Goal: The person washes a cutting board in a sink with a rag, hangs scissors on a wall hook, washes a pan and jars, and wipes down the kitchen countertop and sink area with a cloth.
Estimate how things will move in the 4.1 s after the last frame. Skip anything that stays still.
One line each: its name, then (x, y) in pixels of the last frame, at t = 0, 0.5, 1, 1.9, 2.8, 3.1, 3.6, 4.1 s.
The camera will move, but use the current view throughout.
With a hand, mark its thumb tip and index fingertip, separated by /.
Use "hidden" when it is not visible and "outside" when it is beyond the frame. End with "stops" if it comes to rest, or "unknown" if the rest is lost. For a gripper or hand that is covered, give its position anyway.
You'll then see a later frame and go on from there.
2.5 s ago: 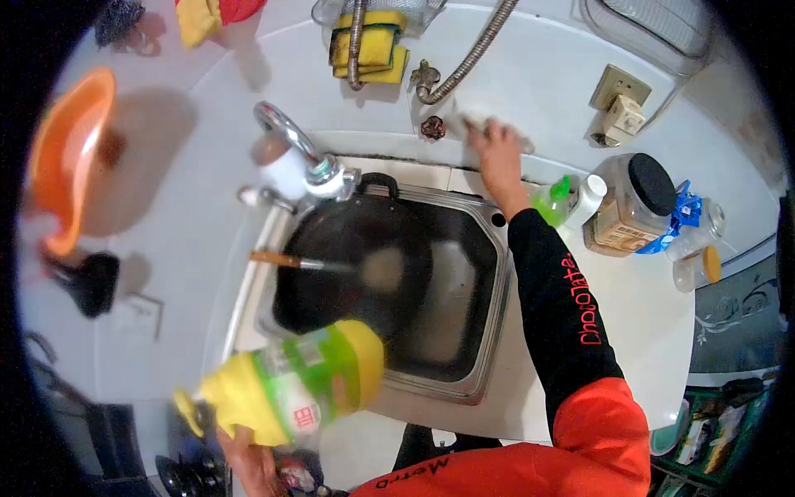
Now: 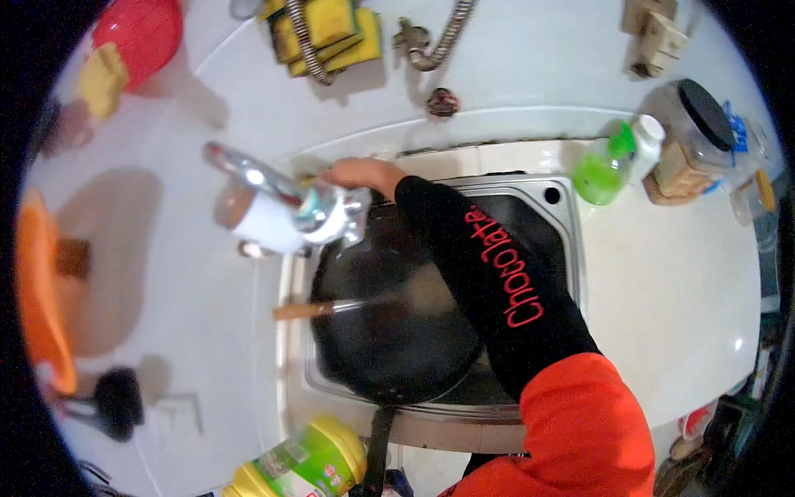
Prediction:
large yellow detergent jug: hidden hidden hidden (379, 447) (545, 107) (536, 110) stops
pale dishcloth: (328, 175) hidden hidden (526, 156) (629, 246) (614, 238) (504, 346) (392, 331)

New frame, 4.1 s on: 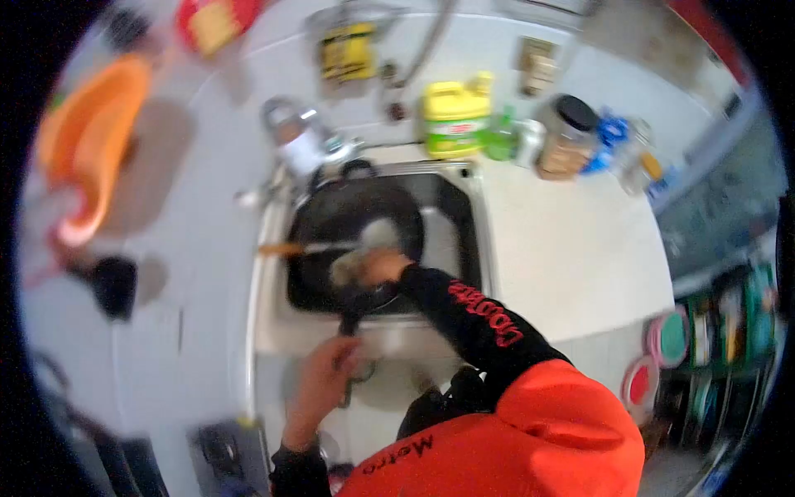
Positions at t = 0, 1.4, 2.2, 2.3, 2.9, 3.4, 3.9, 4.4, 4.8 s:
pale dishcloth: (350, 266) (329, 260) (351, 254) (354, 253) (363, 243) (349, 251) (354, 261) (359, 272) (353, 266)
left hand: (355, 356)/(356, 345) (335, 259)/(342, 254) (346, 254)/(359, 251) (346, 259)/(354, 252) (362, 260)/(358, 248) (322, 234)/(339, 224) (363, 234)/(363, 230) (350, 227)/(356, 211) (360, 248)/(354, 250)
right hand: (366, 274)/(370, 268) (338, 264)/(340, 253) (341, 263)/(345, 258) (360, 254)/(368, 253) (373, 237)/(374, 231) (358, 233)/(346, 235) (374, 267)/(380, 252) (341, 262)/(346, 269) (362, 282)/(369, 260)

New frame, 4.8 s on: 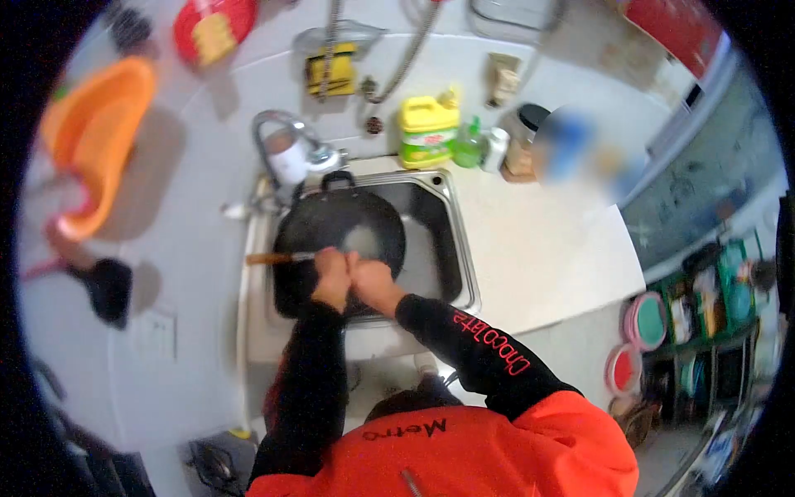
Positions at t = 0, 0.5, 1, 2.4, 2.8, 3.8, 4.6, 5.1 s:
pale dishcloth: (346, 262) (339, 254) (581, 261) (456, 170) (477, 231) (446, 210) (492, 257) (452, 330)
left hand: (348, 252)/(341, 254) (337, 246)/(335, 240) (444, 337)/(442, 331) (380, 430)/(382, 425) (379, 411)/(380, 406) (387, 427)/(387, 424) (360, 448)/(360, 445) (364, 446)/(364, 443)
right hand: (351, 281)/(358, 260) (372, 258)/(381, 251) (592, 258)/(586, 250) (451, 186)/(451, 168) (484, 260)/(474, 241) (458, 229)/(451, 218) (497, 265)/(498, 252) (448, 341)/(448, 332)

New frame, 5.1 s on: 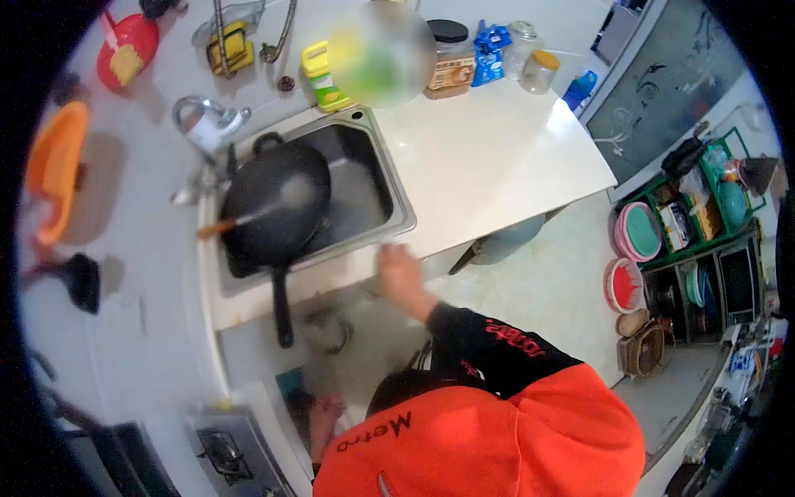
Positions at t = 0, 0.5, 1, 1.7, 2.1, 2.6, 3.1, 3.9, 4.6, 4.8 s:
pale dishcloth: (388, 252) (368, 235) (310, 119) hidden hidden hidden (256, 140) (195, 215) (218, 303) (244, 315)
left hand: (334, 397)/(336, 395) (317, 390)/(323, 388) (285, 341)/(271, 339) (294, 321)/(275, 321) (290, 311)/(279, 321) (291, 317)/(278, 320) (278, 317)/(269, 316) (210, 215)/(198, 208) (232, 300)/(224, 288) (260, 305)/(250, 293)
right hand: (385, 265)/(383, 256) (371, 252)/(364, 237) (324, 124)/(314, 113) (257, 138)/(253, 138) (286, 126)/(285, 126) (254, 132)/(252, 130) (247, 133)/(247, 127) (285, 315)/(287, 317) (277, 309)/(274, 311) (295, 312)/(293, 316)

